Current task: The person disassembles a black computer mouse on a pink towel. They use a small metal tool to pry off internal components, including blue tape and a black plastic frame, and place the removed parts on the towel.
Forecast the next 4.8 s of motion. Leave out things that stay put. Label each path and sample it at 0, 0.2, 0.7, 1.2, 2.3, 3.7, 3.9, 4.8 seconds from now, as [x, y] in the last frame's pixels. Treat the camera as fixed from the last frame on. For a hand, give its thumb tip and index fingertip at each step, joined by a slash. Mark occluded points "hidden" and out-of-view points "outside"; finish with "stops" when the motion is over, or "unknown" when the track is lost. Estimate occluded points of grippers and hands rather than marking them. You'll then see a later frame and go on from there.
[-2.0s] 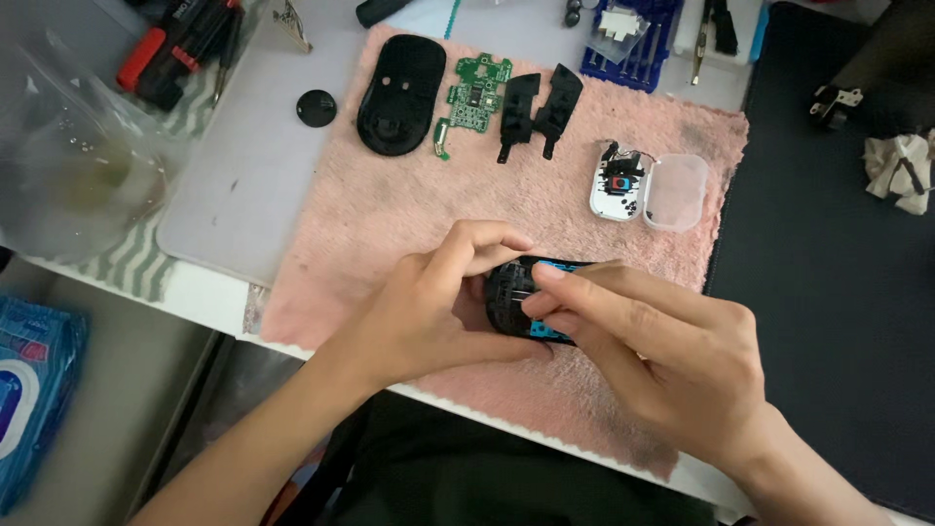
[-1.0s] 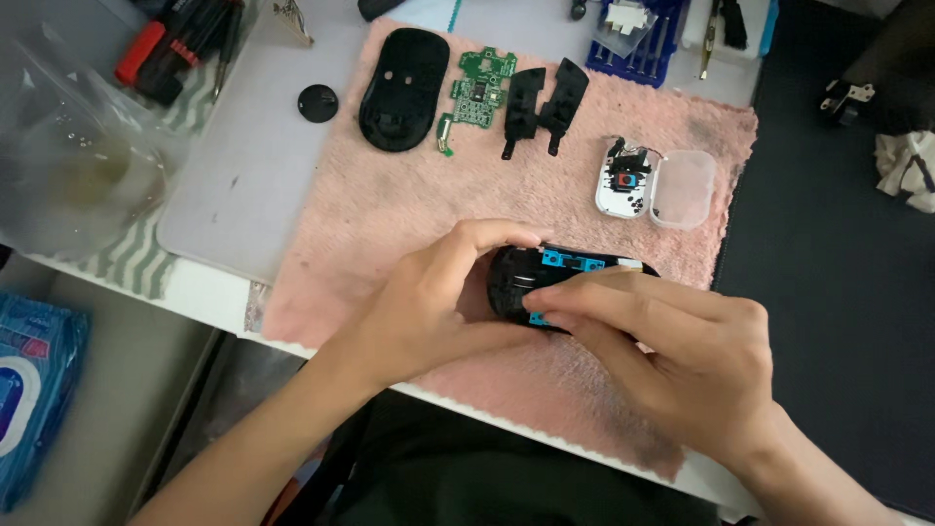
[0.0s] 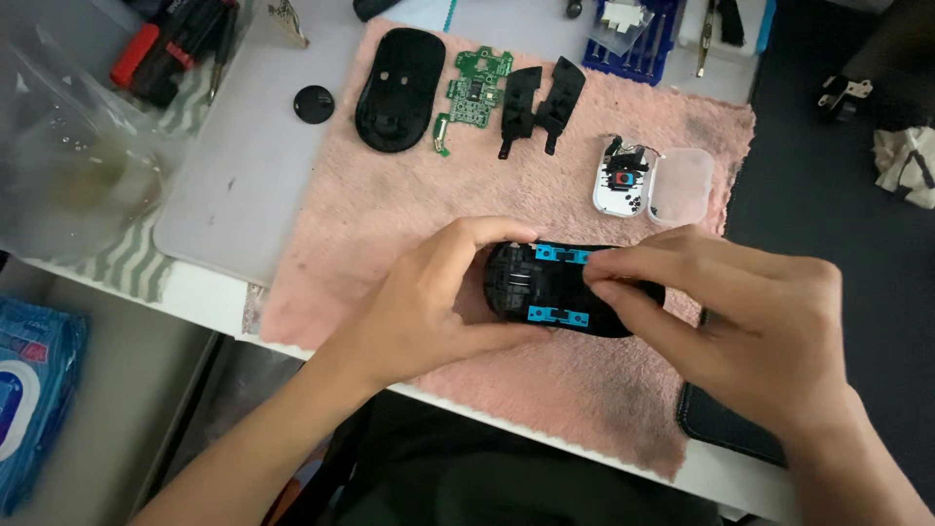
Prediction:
black mouse top shell: [573, 289] [573, 290] [572, 290] [572, 290] [554, 281] [564, 278] [565, 280] [545, 280]
black inner mouse frame with blue parts: [564, 286] [564, 287] [563, 287] [564, 288] [553, 281] [554, 279] [555, 281] [538, 282]
small thin metal screwdriver: [635, 272] [627, 278] [635, 289] [672, 267] [604, 262] stops
left hand: [539, 337]/[531, 236] [539, 337]/[531, 240] [540, 341]/[533, 240] [538, 338]/[532, 240] [532, 348]/[492, 225] [532, 352]/[487, 223] [531, 355]/[491, 222] [545, 343]/[536, 191]
right hand: [598, 288]/[596, 267] [601, 287]/[612, 273] [588, 304]/[622, 291] [618, 274]/[657, 262] [659, 273]/[655, 249] [596, 299]/[606, 273] [590, 305]/[591, 276] [574, 302]/[577, 284]

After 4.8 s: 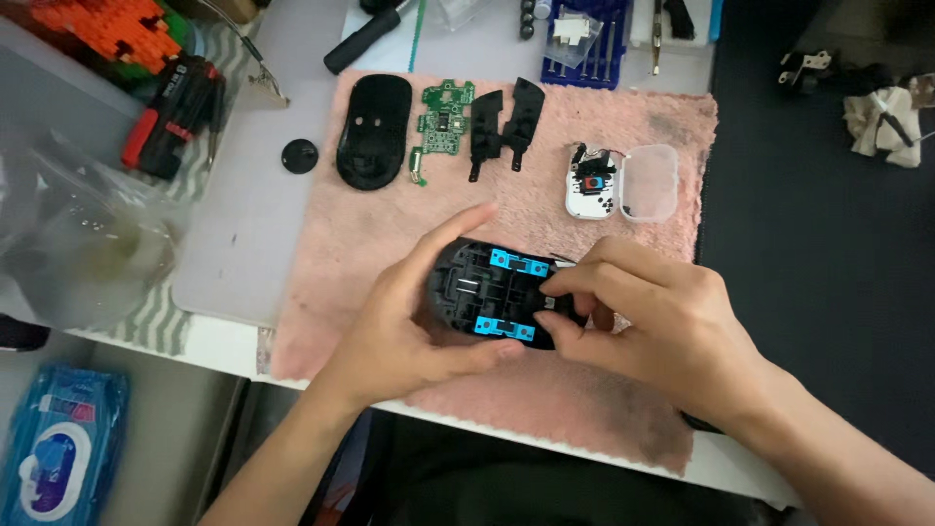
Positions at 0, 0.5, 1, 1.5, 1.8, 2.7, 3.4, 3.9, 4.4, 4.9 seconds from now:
black mouse top shell: [511, 294] [507, 292] [486, 282] [431, 232] [440, 236] [464, 250] [426, 226] [407, 225] [387, 223] [368, 216]
black inner mouse frame with blue parts: [513, 295] [524, 295] [586, 239] [580, 295] [566, 310] stops
left hand: [518, 353]/[493, 212] [516, 345]/[489, 204] [503, 338]/[473, 225] [458, 278]/[387, 192] [458, 271]/[404, 201] [440, 265]/[474, 247] [452, 260]/[394, 199] [433, 257]/[372, 194] [423, 255]/[355, 188] [406, 248]/[330, 184]
right hand: [547, 309]/[547, 292] [563, 312]/[564, 292] [624, 271]/[625, 249] [625, 318]/[623, 295] [608, 334]/[609, 312] [602, 313]/[605, 300] [556, 238]/[546, 209] [524, 234]/[527, 227] [533, 250]/[532, 239] [475, 238]/[467, 232]

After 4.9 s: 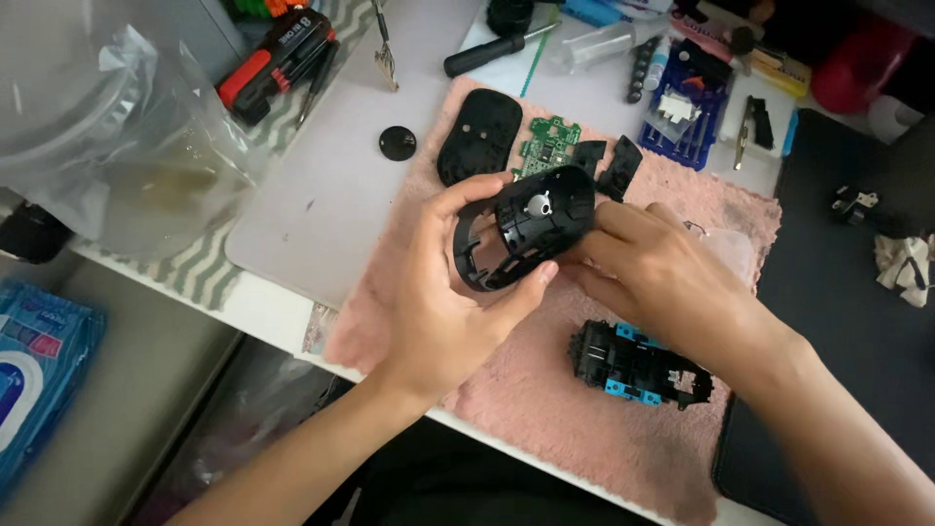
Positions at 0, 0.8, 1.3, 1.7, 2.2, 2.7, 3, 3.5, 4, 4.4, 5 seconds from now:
black mouse top shell: [524, 228] [532, 233] [542, 236] [548, 242] [558, 243] [560, 253] [560, 253] [460, 146] [502, 133] [493, 136] [509, 138]
left hand: [549, 268]/[498, 188] [558, 270]/[506, 189] [559, 274]/[522, 201] [563, 278]/[536, 213] [579, 303]/[525, 196] [575, 303]/[498, 162] [575, 303]/[499, 163] [437, 104]/[454, 84] [557, 132]/[491, 99] [544, 131]/[472, 106] [615, 234]/[614, 163]
right hand: [570, 270]/[563, 263] [765, 261]/[774, 255] [731, 283]/[735, 263] [643, 315]/[634, 295] [634, 305]/[634, 299] [732, 268]/[736, 254] [749, 262]/[753, 248] [805, 242]/[811, 239] [779, 292]/[782, 278] [748, 318]/[741, 295] [669, 415]/[663, 335]

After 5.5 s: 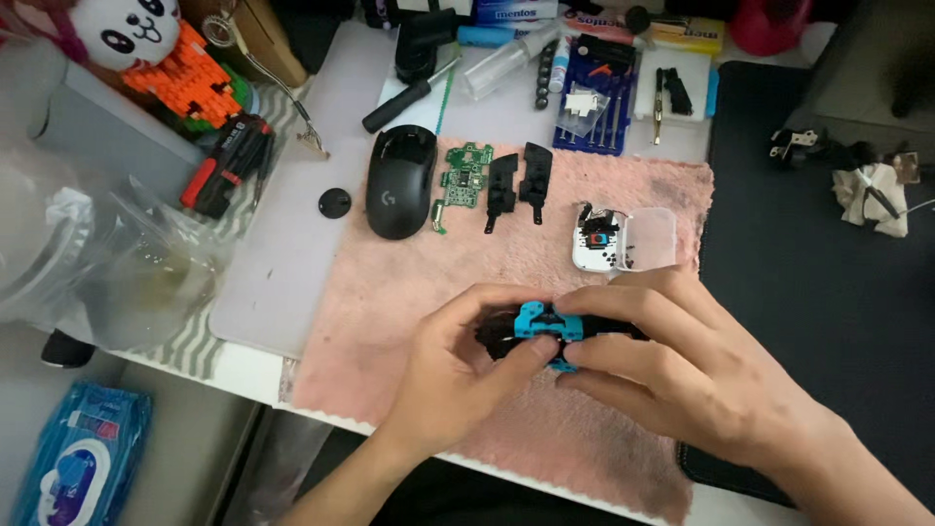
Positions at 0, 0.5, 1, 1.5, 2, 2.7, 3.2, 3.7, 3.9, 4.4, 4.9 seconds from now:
black inner mouse frame with blue parts: [552, 335] [537, 339] [540, 343] [541, 345] [542, 325] [451, 312] [453, 307] [456, 317] [469, 317] [481, 311] [494, 308]
small thin metal screwdriver: [597, 319] [597, 319] [597, 319] [597, 319] [597, 319] [597, 319] [597, 319] [603, 323] [597, 318] [594, 325] [567, 335]
left hand: [549, 341]/[552, 298] [541, 354]/[536, 310] [545, 358]/[541, 318] [531, 355]/[544, 324] [540, 357]/[519, 282] [405, 322]/[468, 255] [391, 293]/[472, 263] [359, 315]/[480, 251] [418, 294]/[479, 248] [440, 288]/[485, 252] [451, 293]/[501, 246]
right hand: [570, 378]/[578, 345] [566, 378]/[591, 331] [572, 357]/[568, 322] [574, 363]/[569, 320] [583, 317]/[571, 282] [591, 366]/[596, 365] [630, 267]/[642, 266] [611, 340]/[604, 325] [607, 333]/[610, 326] [596, 336]/[582, 320] [580, 343]/[567, 327]

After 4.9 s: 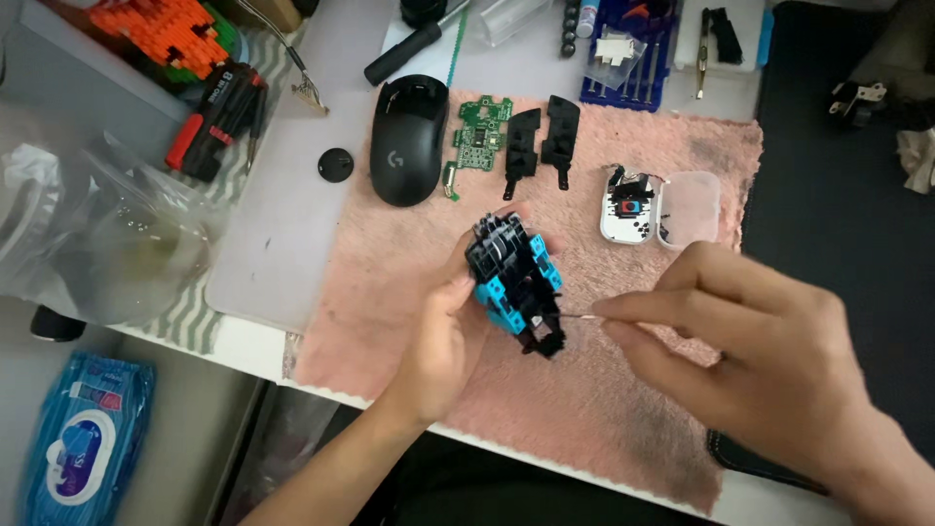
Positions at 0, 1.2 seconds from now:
small thin metal screwdriver: [602, 317] [582, 336]
left hand: [471, 268]/[525, 214] [472, 284]/[501, 213]
right hand: [616, 326]/[603, 308] [558, 352]/[567, 333]

